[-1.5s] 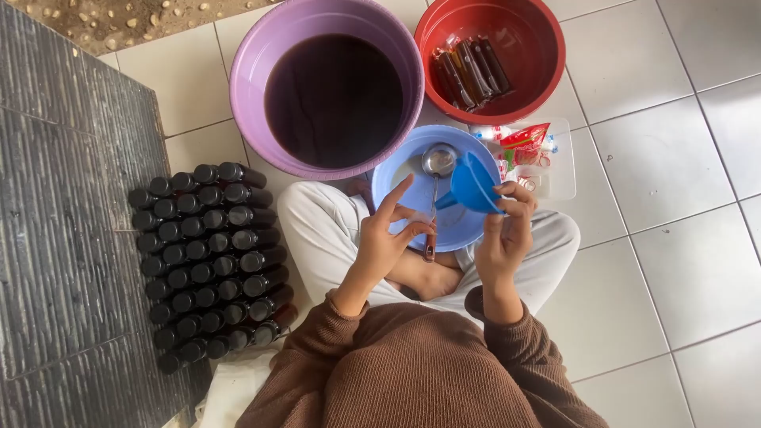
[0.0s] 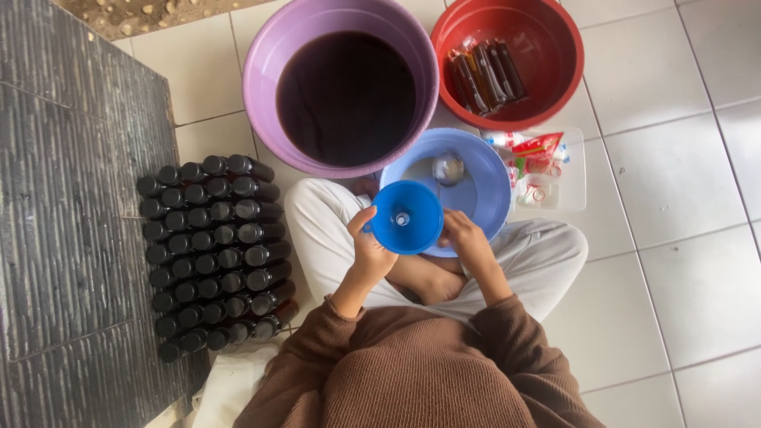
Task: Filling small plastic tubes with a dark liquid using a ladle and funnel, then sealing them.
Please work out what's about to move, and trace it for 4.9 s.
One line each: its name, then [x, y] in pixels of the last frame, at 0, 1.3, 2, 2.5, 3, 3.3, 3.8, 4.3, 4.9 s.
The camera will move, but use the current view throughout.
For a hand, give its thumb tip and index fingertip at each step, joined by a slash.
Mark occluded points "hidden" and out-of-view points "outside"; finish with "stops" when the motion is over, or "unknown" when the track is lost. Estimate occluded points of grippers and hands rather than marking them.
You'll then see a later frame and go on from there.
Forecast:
blue plastic funnel: [407, 218] [349, 182] [367, 149] [361, 143] [357, 142] [347, 145] [338, 171] [341, 174] [362, 156]
metal ladle with brown handle: [447, 174] [378, 67] [359, 101] [362, 113] [345, 115] [379, 46] [394, 72] [374, 95] [361, 85]
small clear plastic tube: hidden [360, 219] [375, 198] [367, 175] hidden hidden hidden hidden hidden
left hand: [393, 234]/[357, 222] [355, 201]/[325, 176] [371, 171]/[323, 139] [369, 148]/[294, 113] [361, 145]/[277, 108] [349, 154]/[264, 119] [336, 177]/[271, 135] [350, 186]/[294, 144] [372, 176]/[318, 134]
right hand: [445, 229]/[434, 221] [417, 93]/[427, 91] [443, 117]/[458, 116] [470, 165]/[486, 157] [466, 215]/[494, 210] [450, 153]/[471, 148] [412, 124]/[419, 119] [429, 116]/[440, 119] [457, 115]/[478, 117]

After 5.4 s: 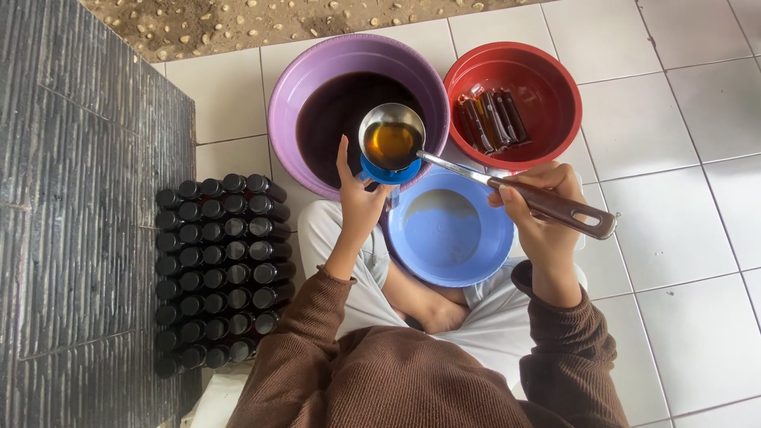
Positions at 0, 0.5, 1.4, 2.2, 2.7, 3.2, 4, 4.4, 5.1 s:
blue plastic funnel: [391, 174] [387, 163] [376, 170] [436, 213] [440, 214] [491, 195] [462, 240] stops
metal ladle with brown handle: [400, 141] [403, 127] [406, 147] [468, 198] [460, 199] stops
small clear plastic tube: [394, 199] [390, 196] hidden hidden hidden [431, 228] [382, 193] [376, 175] [382, 186]
left hand: [403, 181]/[344, 135] [398, 177]/[335, 130] [383, 188]/[335, 144] [427, 213]/[407, 172] [436, 217]/[416, 174] [433, 222]/[405, 173] [386, 182]/[358, 147] [382, 151]/[336, 118] [388, 169]/[357, 129]
right hand: [502, 187]/[520, 183] [512, 197]/[537, 190] [443, 171]/[457, 167] [478, 254]/[492, 257] [479, 246]/[493, 225] [496, 219]/[497, 220] [381, 192]/[375, 178] [375, 161]/[365, 163] [390, 179]/[384, 168]

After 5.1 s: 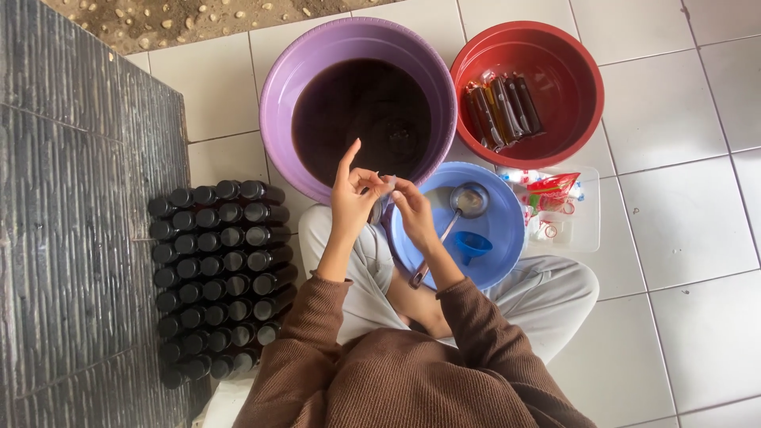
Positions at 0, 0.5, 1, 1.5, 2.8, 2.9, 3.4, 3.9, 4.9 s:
small clear plastic tube: [384, 200] [412, 246] [465, 299] [461, 288] [464, 302] [466, 298] [452, 297] [472, 305] [534, 235]
left hand: [391, 183]/[356, 140] [444, 248]/[435, 187] [472, 304]/[475, 277] [483, 280]/[465, 277] [481, 290]/[467, 292] [480, 289]/[458, 290] [459, 262]/[448, 270] [483, 284]/[475, 291] [547, 217]/[535, 215]
right hand: [393, 190]/[387, 177] [428, 231]/[419, 220] [465, 278]/[478, 270] [445, 319]/[485, 259] [468, 298]/[449, 280] [476, 276]/[449, 292] [455, 287]/[434, 287] [438, 300]/[433, 316] [522, 223]/[523, 224]

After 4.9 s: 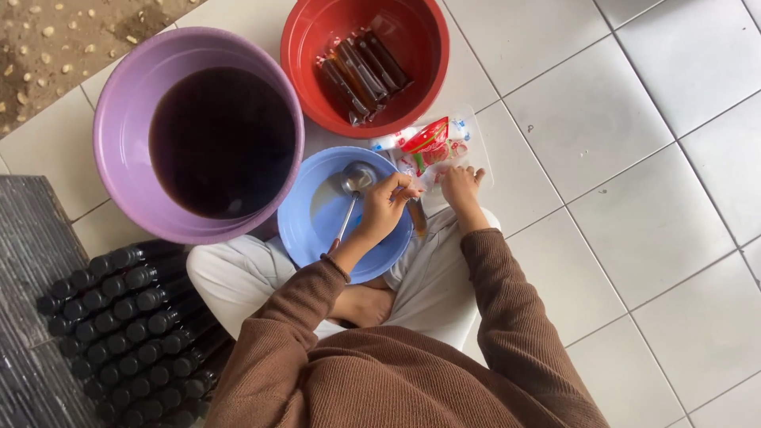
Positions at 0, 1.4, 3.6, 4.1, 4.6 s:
small clear plastic tube: [417, 214] [352, 293] [307, 413] [308, 409] [282, 397]
red rubber band: hidden [346, 267] [352, 285] [345, 291] [343, 293]
left hand: [423, 191]/[413, 192] [348, 247]/[347, 260] [284, 363]/[280, 366] [302, 352]/[298, 353] [314, 350]/[308, 354]
right hand: [447, 180]/[449, 180] [349, 270]/[357, 251] [386, 283]/[396, 284] [381, 292]/[389, 297] [366, 297]/[377, 297]

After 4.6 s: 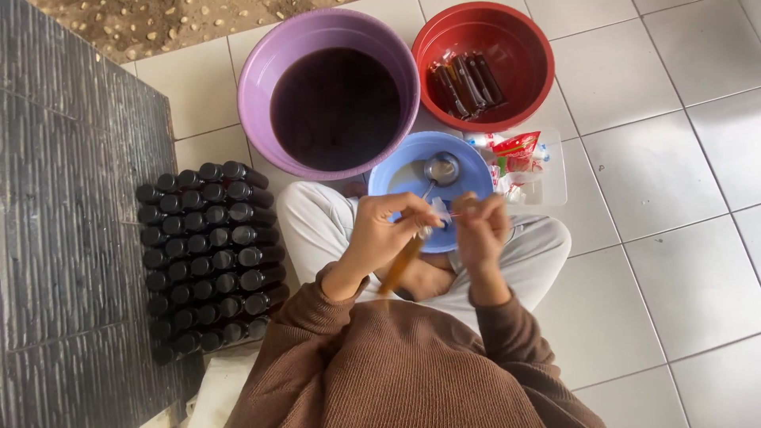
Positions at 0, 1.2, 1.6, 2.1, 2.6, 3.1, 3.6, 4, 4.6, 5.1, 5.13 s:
small clear plastic tube: [404, 258] [426, 219] [417, 204] [410, 214] [420, 230] [408, 216] [419, 204] [411, 206] [411, 211] stops
red rubber band: [444, 216] hidden [421, 206] [415, 214] [422, 212] [414, 196] [417, 202] [419, 207] [422, 216] stops
left hand: [445, 222]/[438, 226] [436, 193]/[426, 202] [419, 185]/[418, 197] [407, 187]/[407, 195] [414, 190]/[415, 202] [408, 186]/[405, 194] [430, 193]/[433, 197] [429, 210]/[419, 203] [411, 229]/[423, 214] stops
right hand: [466, 221]/[472, 227] [425, 216]/[447, 203] [429, 219]/[429, 216] [422, 223]/[418, 227] [431, 227]/[426, 228] [439, 203]/[421, 192] [421, 208]/[425, 205] [434, 204]/[436, 210] [433, 214]/[438, 221] [436, 216]/[433, 219] [436, 215]/[433, 217]

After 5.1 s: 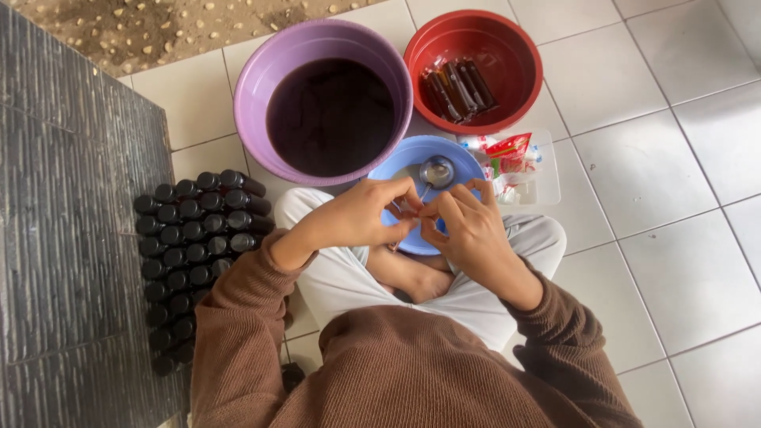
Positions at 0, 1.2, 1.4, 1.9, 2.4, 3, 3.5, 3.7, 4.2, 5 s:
small clear plastic tube: [405, 209] [416, 227] [428, 237] [407, 184] [406, 194] [411, 201] [406, 208] [404, 204] [394, 191] [436, 249]
red rubber band: [416, 212] hidden hidden [405, 176] [410, 177] [411, 189] hidden hidden hidden [420, 220]
left hand: [409, 223]/[416, 210] [426, 220]/[425, 205] [433, 229]/[434, 209] [406, 178]/[398, 182] [414, 197]/[421, 198] [408, 196]/[383, 177] [407, 197]/[388, 185] [400, 192]/[387, 185] [392, 181]/[400, 191] [418, 210]/[413, 217]
right hand: [432, 212]/[429, 213] [427, 205]/[421, 208] [429, 205]/[421, 205] [423, 198]/[420, 194] [406, 174]/[414, 143] [409, 196]/[426, 151] [415, 185]/[418, 177] [416, 186]/[415, 181] [446, 204]/[415, 177] [442, 200]/[446, 197]

